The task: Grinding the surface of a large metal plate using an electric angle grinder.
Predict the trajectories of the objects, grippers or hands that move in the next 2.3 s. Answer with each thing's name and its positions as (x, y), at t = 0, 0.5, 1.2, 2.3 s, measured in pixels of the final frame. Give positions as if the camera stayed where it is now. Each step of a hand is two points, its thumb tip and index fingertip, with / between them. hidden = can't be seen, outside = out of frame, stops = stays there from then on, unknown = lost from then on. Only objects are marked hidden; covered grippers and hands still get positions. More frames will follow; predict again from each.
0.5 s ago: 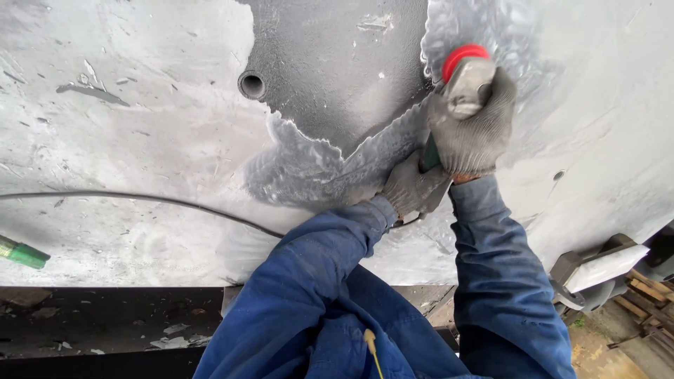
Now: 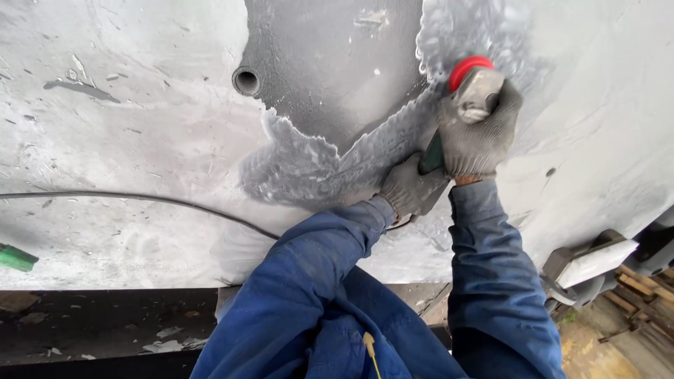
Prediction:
green angle grinder with red disc: (465, 107) (447, 100) (406, 158) (336, 240)
left hand: (448, 175)/(433, 163) (442, 174)/(431, 155) (407, 215)/(387, 201) (339, 277)/(339, 267)
right hand: (440, 91)/(496, 71) (424, 94)/(477, 66) (386, 154)/(447, 133) (316, 291)/(334, 254)

